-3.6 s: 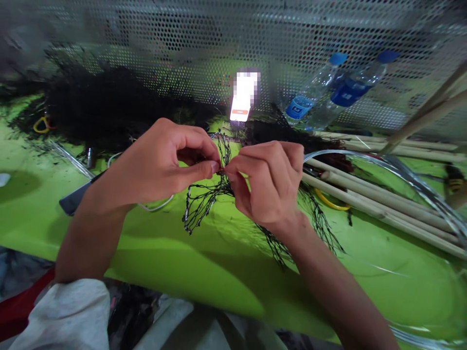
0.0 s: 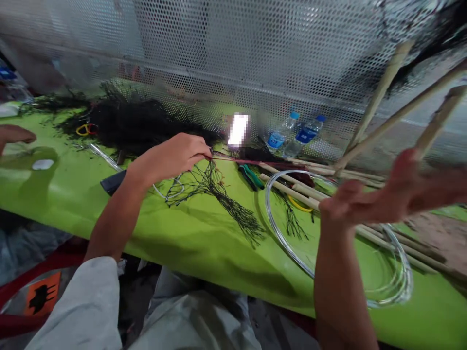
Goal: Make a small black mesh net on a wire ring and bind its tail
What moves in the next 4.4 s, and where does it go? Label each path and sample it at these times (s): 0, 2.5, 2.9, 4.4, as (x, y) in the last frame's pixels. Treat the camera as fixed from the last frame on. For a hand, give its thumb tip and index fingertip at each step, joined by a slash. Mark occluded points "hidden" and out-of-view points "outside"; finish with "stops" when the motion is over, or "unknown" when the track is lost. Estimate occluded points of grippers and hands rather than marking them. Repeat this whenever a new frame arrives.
black mesh net on a wire ring: (215, 191) (209, 183) (222, 190) (210, 195)
reddish-brown twine: (244, 161) (229, 182) (327, 197) (293, 202)
left hand: (206, 156)/(211, 160) (193, 168)/(203, 172) (225, 157)/(224, 169) (209, 188)/(213, 177)

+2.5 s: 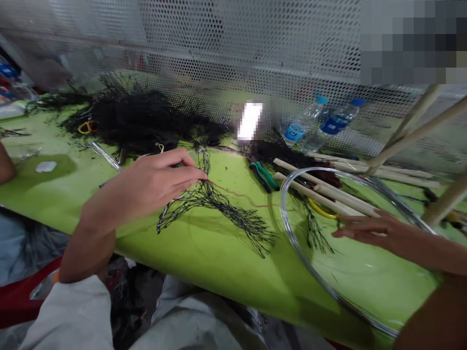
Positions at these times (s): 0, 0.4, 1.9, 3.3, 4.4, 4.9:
black mesh net on a wire ring: (212, 196) (228, 203) (215, 203) (236, 206) (232, 204) (229, 204)
reddish-brown twine: (237, 195) (385, 229) (321, 219) (360, 213) (342, 211) (339, 209)
left hand: (191, 179)/(205, 181) (232, 164)/(231, 176) (213, 194)/(218, 182) (220, 175)/(229, 164) (225, 165)/(243, 154) (235, 170)/(238, 168)
right hand: (351, 229)/(340, 229) (232, 201)/(232, 194) (222, 181)/(225, 165) (249, 173)/(245, 164) (240, 178)/(233, 174) (240, 177)/(236, 180)

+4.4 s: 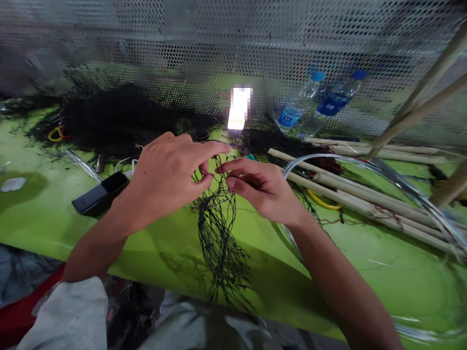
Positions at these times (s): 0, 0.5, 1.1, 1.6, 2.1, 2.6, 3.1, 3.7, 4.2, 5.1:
reddish-brown twine: (350, 219) (346, 217) (236, 164) (233, 173) (227, 185) (217, 181) (213, 186) (213, 187) (211, 185) (217, 187)
left hand: (207, 167)/(226, 152) (218, 174)/(221, 170) (209, 183)/(224, 160) (216, 183)/(230, 163) (211, 183)/(218, 180) (204, 192)/(204, 187) (209, 183)/(214, 174) (208, 178)/(211, 183) (206, 172)/(211, 175) (212, 186)/(215, 184)
right hand: (224, 182)/(217, 177) (224, 182)/(221, 185) (240, 174)/(245, 182) (237, 188)/(243, 196) (236, 189)/(238, 197) (225, 179)/(226, 187) (216, 181)/(218, 179) (211, 186)/(218, 182) (212, 188)/(211, 190) (210, 191)/(214, 192)

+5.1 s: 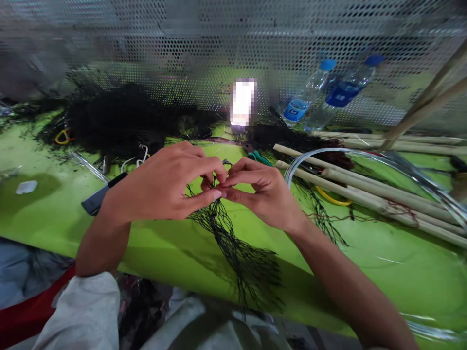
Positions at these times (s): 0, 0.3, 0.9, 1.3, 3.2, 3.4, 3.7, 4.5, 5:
reddish-brown twine: (222, 188) (217, 186) (299, 213) (305, 214) (217, 195) (217, 199) (216, 195) (221, 193) (221, 188)
left hand: (217, 187)/(220, 184) (199, 199)/(225, 175) (207, 180)/(224, 167) (211, 188)/(227, 174) (210, 196)/(237, 172) (211, 201)/(236, 170) (213, 199)/(236, 165) (215, 194)/(217, 186) (216, 192)/(212, 192)
right hand: (215, 192)/(219, 193) (218, 183)/(220, 182) (207, 204)/(203, 193) (210, 201)/(208, 199) (224, 194)/(218, 198) (220, 201)/(217, 199) (219, 201)/(219, 190) (223, 199)/(228, 179) (222, 191)/(232, 176)

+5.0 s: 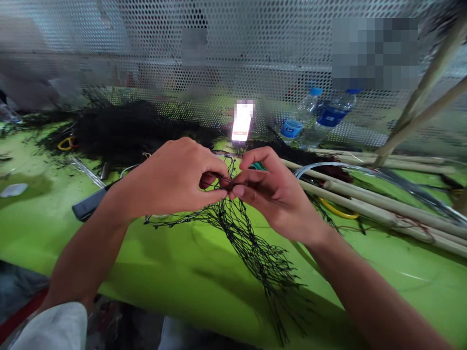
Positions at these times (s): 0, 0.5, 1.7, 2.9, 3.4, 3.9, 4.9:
black mesh net on a wire ring: (233, 220) (233, 219) (229, 217) (214, 194) (203, 180) (175, 164) (231, 208)
reddish-brown twine: (230, 185) (229, 182) (231, 182) (265, 154) (260, 134) (266, 148) (257, 209)
left hand: (225, 190)/(219, 191) (223, 185)/(221, 190) (222, 185)/(220, 190) (197, 166)/(192, 164) (165, 118)/(162, 135) (151, 106)/(146, 124) (226, 179)/(218, 181)
right hand: (232, 187)/(242, 171) (228, 185)/(244, 171) (235, 196)/(222, 199) (325, 158)/(332, 146) (356, 119)/(365, 132) (384, 131)/(408, 144) (280, 227)/(274, 233)

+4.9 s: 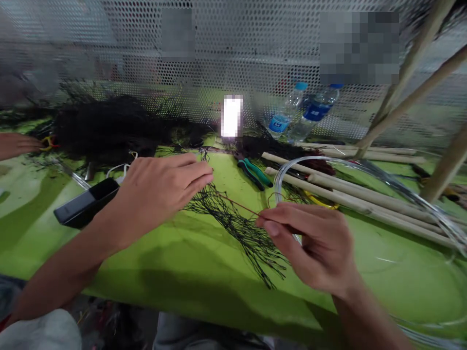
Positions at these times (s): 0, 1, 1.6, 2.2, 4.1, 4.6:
black mesh net on a wire ring: (215, 205) (226, 219) (228, 224) (215, 214) (207, 207) (237, 217)
reddish-brown twine: (239, 205) (241, 242) (258, 216) (256, 215) (211, 218) (242, 207)
green-handled pliers: (254, 173) (254, 173) (251, 168) (239, 164) (99, 176) (99, 176)
left hand: (209, 177)/(204, 178) (218, 208)/(212, 206) (215, 205)/(214, 209) (235, 233)/(233, 234) (221, 213)/(220, 206) (234, 199)/(234, 203)
right hand: (260, 222)/(254, 228) (266, 272)/(260, 277) (251, 176)/(257, 168) (236, 170)/(245, 164) (200, 217)/(198, 220) (238, 218)/(244, 212)

